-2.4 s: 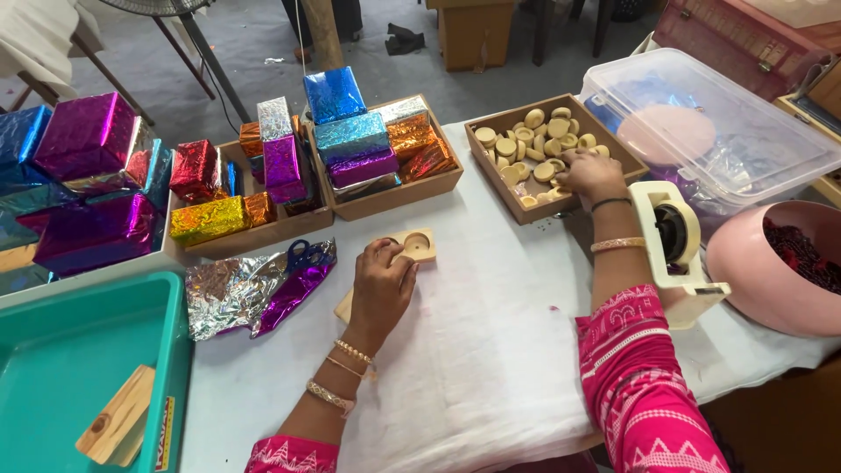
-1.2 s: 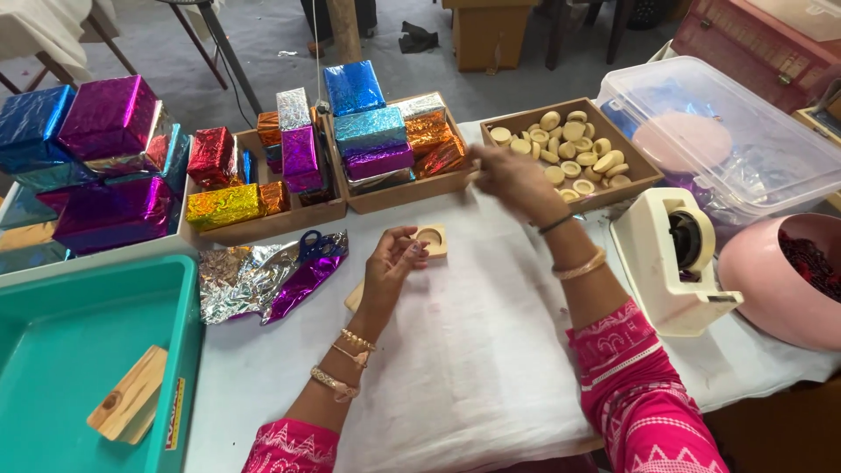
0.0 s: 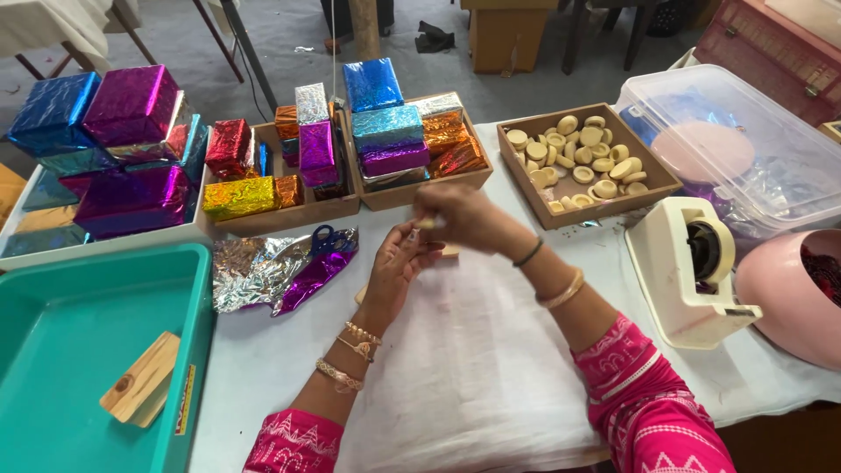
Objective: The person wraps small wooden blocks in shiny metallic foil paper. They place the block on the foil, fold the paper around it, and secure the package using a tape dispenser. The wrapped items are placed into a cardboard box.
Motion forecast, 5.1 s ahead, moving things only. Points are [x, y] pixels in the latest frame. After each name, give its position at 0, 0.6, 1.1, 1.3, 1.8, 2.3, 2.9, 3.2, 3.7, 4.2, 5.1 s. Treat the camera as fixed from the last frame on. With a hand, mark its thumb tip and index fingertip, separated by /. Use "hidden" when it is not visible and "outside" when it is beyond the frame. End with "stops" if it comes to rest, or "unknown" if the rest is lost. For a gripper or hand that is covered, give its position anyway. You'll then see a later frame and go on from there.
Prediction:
wooden base block with two round recesses: [444, 251] [444, 251] [444, 251] [444, 251] [425, 247] [428, 248] [425, 244] [424, 252] [430, 262] [429, 256] [459, 244]
plain wooden lid block: [364, 292] [364, 292] [364, 292] [364, 292] [364, 292] [402, 269] [373, 249] [395, 235] [424, 245] [423, 241] [456, 228]
small round wooden cup: [427, 223] [405, 226] [388, 229] [403, 232] [409, 242] [409, 241] [409, 241] [407, 251] hidden hidden hidden
pale pink cloth: hidden [410, 256] [408, 255] [440, 231] [472, 252] [476, 250] [489, 255] [488, 257] [487, 256] [520, 231] [497, 242]
left hand: [416, 236]/[426, 223] [411, 235]/[398, 217] [396, 234]/[381, 216] [410, 239]/[393, 224] [420, 243]/[400, 222] [418, 290]/[393, 245] [361, 261]/[353, 229] [394, 243]/[379, 228] [417, 274]/[412, 232] [414, 260]/[407, 231] [322, 260]/[300, 246]
right hand: [417, 230]/[428, 214] [399, 226]/[404, 217] [404, 240]/[403, 222] [429, 210]/[420, 200] [432, 233]/[445, 232] [437, 239]/[452, 224] [450, 264]/[447, 226] [448, 267]/[438, 232] [450, 266]/[439, 225] [485, 214]/[504, 193] [481, 254]/[472, 213]

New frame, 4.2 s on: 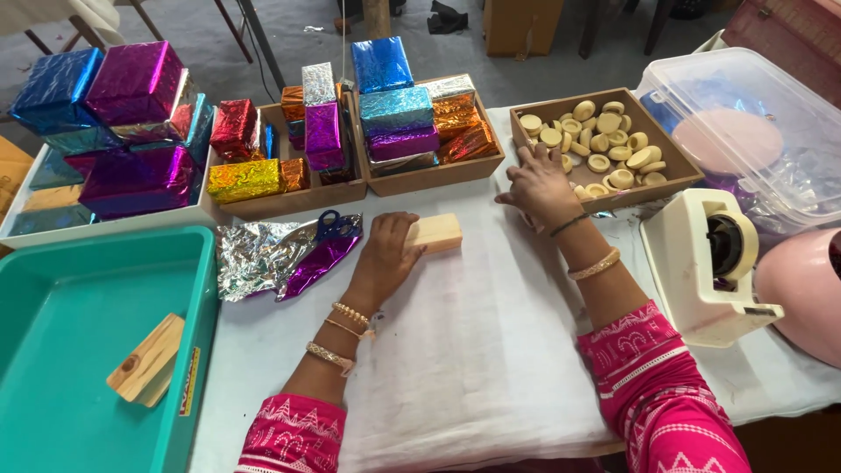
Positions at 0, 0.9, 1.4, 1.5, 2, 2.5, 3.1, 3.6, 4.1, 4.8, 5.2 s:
wooden base block with two round recesses: [438, 246] [468, 233] [481, 232] [481, 232] [481, 232] [481, 232] [481, 232] [481, 232] [466, 230] [480, 228] [487, 227]
plain wooden lid block: [432, 230] [466, 216] [477, 216] [477, 216] [477, 216] [477, 216] [477, 216] [477, 216] [465, 217] [477, 213] [477, 213]
pale pink cloth: [531, 221] [507, 232] [520, 200] stops
purple and silver foil sheet: [286, 258] [278, 256] [276, 261] [273, 266] [304, 275] [363, 264] [376, 288] [390, 283] [399, 288] [372, 262] [374, 265]
blue-handled scissors: [327, 230] [327, 230] [321, 231] [320, 231] [307, 222] [297, 232] [289, 245] stops
left hand: [422, 248]/[415, 219] [329, 247]/[307, 232] [333, 246]/[317, 239] [332, 245]/[316, 236] [320, 230]/[309, 220] [301, 242]/[279, 230] [431, 306]/[427, 282] [434, 323]/[428, 271] [456, 319]/[439, 270] [473, 343]/[463, 267] [427, 291]/[442, 267]
right hand: [495, 203]/[515, 181] [490, 244]/[482, 202] [375, 265]/[364, 236] [356, 269]/[345, 241] [376, 271]/[369, 265] [445, 278]/[431, 267] [444, 270]/[440, 262] [455, 251]/[455, 247] [460, 242]/[456, 199] [458, 235]/[455, 233] [453, 254]/[430, 241]

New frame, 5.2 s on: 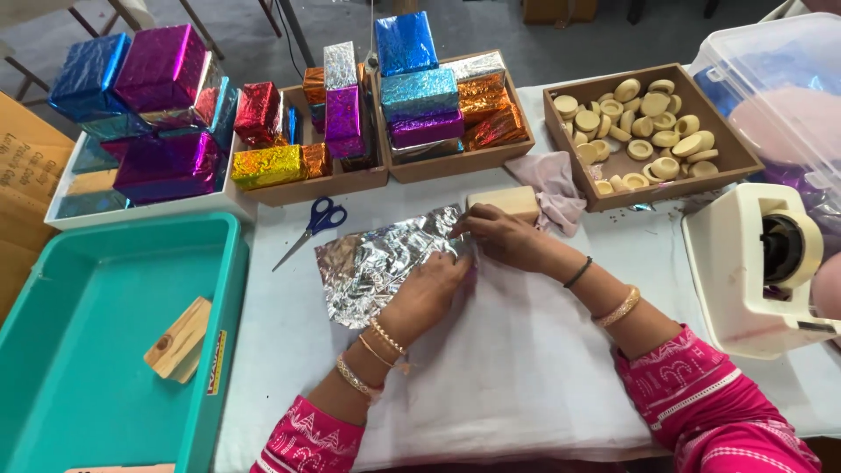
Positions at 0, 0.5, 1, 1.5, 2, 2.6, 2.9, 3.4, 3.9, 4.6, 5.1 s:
wooden base block with two round recesses: [513, 217] [513, 217] [513, 217] [513, 217] [498, 230] [489, 198] [427, 281] [456, 217] [469, 205] [460, 221] [453, 262]
plain wooden lid block: [505, 201] [505, 201] [505, 201] [505, 201] [497, 215] [500, 186] [433, 269] [470, 209] [480, 195] [469, 210] [454, 245]
purple and silver foil sheet: [392, 263] [450, 290] [439, 260] [466, 295] [458, 292] [459, 277] [466, 286] [462, 276] [461, 275] [455, 259] [464, 272]
left hand: [450, 284]/[465, 260] [413, 233]/[407, 218] [389, 233]/[383, 217] [465, 315]/[464, 288] [460, 320]/[473, 277] [486, 300]/[476, 260] [482, 296]/[475, 260] [487, 301]/[480, 259] [486, 304]/[483, 255] [489, 302]/[482, 265] [489, 329]/[493, 319]
right hand: [478, 247]/[453, 233] [508, 206]/[466, 214] [471, 252]/[457, 215] [487, 256]/[474, 228] [504, 217]/[505, 195] [489, 212]/[503, 190] [442, 287]/[430, 249] [465, 230]/[475, 203] [471, 220]/[492, 191] [466, 233]/[481, 208] [474, 273]/[463, 239]

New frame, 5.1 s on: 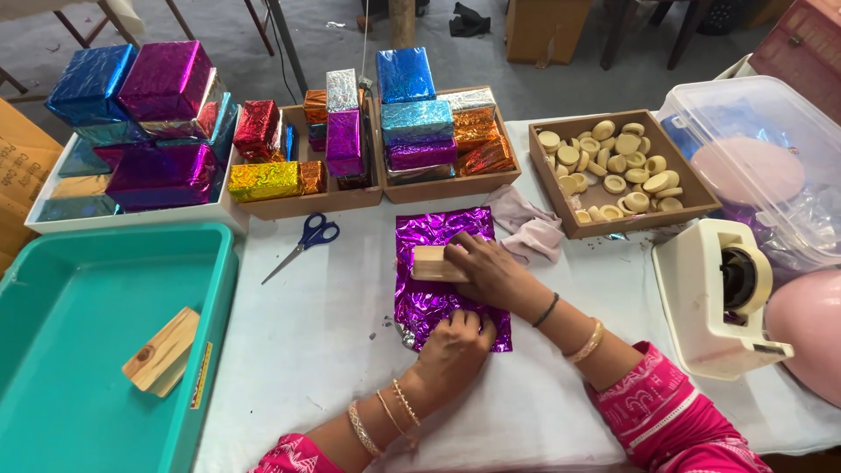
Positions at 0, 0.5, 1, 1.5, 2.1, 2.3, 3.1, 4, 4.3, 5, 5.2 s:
purple and silver foil sheet: [451, 285] [451, 293] [450, 295] [440, 255] [430, 264] [432, 267] [444, 289] stops
left hand: [473, 341]/[477, 332] [471, 343]/[479, 322] [473, 343]/[480, 324] [451, 281]/[443, 281] [414, 222]/[407, 211] [413, 221]/[410, 221] [416, 254]/[429, 245] [423, 284]/[445, 266] [422, 288]/[445, 280] [419, 294]/[443, 297] [412, 315]/[420, 309]
right hand: [460, 287]/[450, 253] [467, 294]/[452, 248] [468, 301]/[453, 253] [469, 279]/[464, 241] [452, 279]/[452, 242] [451, 295]/[439, 252] [478, 270]/[475, 268] [495, 252]/[492, 248] [497, 273]/[497, 266] [469, 289]/[463, 278] [472, 288]/[466, 278]

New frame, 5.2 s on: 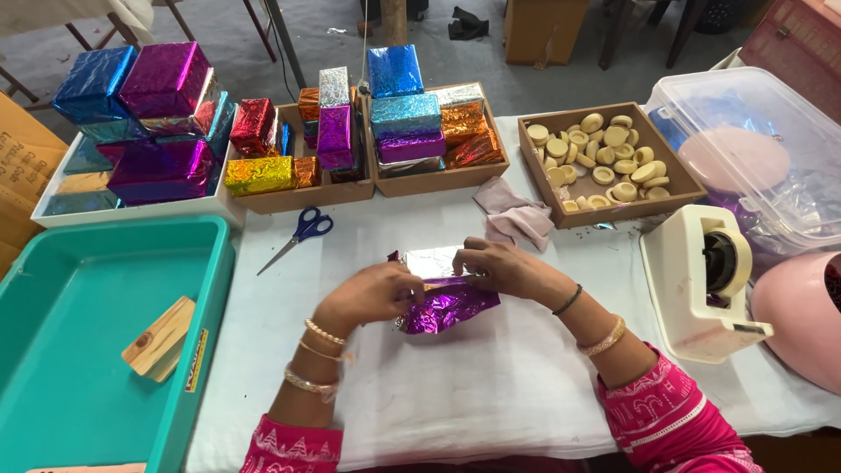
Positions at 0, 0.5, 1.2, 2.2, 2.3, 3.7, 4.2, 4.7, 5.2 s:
purple and silver foil sheet: [444, 286] [442, 288] [440, 289] [446, 281] [442, 282] [432, 271] [428, 272] stops
left hand: [409, 309]/[417, 303] [390, 260]/[401, 256] [394, 260]/[393, 249] [432, 286]/[424, 268] [432, 286]/[423, 268] [430, 296]/[431, 274] [415, 266]/[407, 261] [405, 288]/[401, 255] [378, 269]/[383, 250]
right hand: [467, 282]/[461, 272] [466, 280]/[460, 270] [466, 282]/[457, 272] [489, 269]/[478, 251] [480, 261]/[481, 253] [452, 254]/[462, 250] stops

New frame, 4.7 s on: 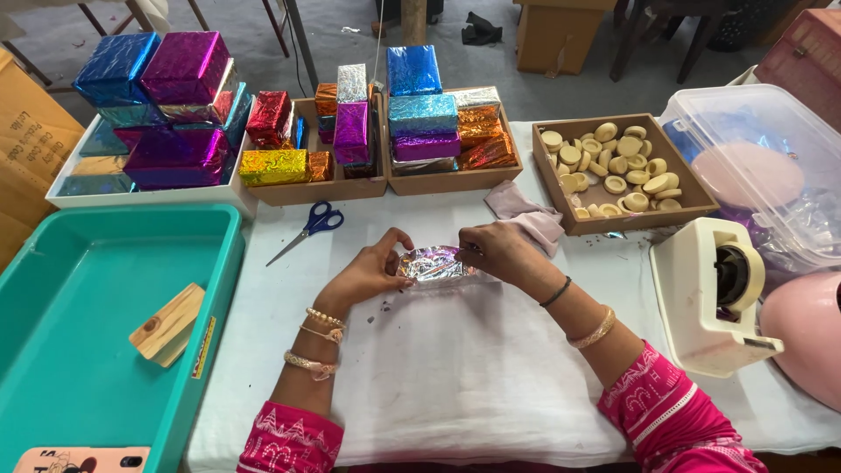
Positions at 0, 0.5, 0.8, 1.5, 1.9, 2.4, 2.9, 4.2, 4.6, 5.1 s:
purple and silver foil sheet: [438, 265] [435, 265] [446, 264] [458, 265] [453, 263] [452, 264] [453, 264] [451, 263] [446, 263] [454, 262]
left hand: [413, 286]/[410, 253] [387, 266]/[393, 247] [437, 257]/[439, 241] [436, 257]/[439, 248] [428, 254]/[441, 250] [433, 250]/[440, 250] [447, 262]/[439, 251] [432, 253]/[421, 259] [418, 244]/[416, 233] [449, 275]/[453, 259]
right hand: [457, 257]/[469, 252] [456, 256]/[471, 251] [457, 257]/[469, 252] [472, 249]/[470, 240] [477, 247]/[465, 251] [466, 257]/[458, 248] [467, 254]/[459, 243] [464, 251]/[482, 256] [462, 252]/[483, 257] [475, 249]/[492, 257]

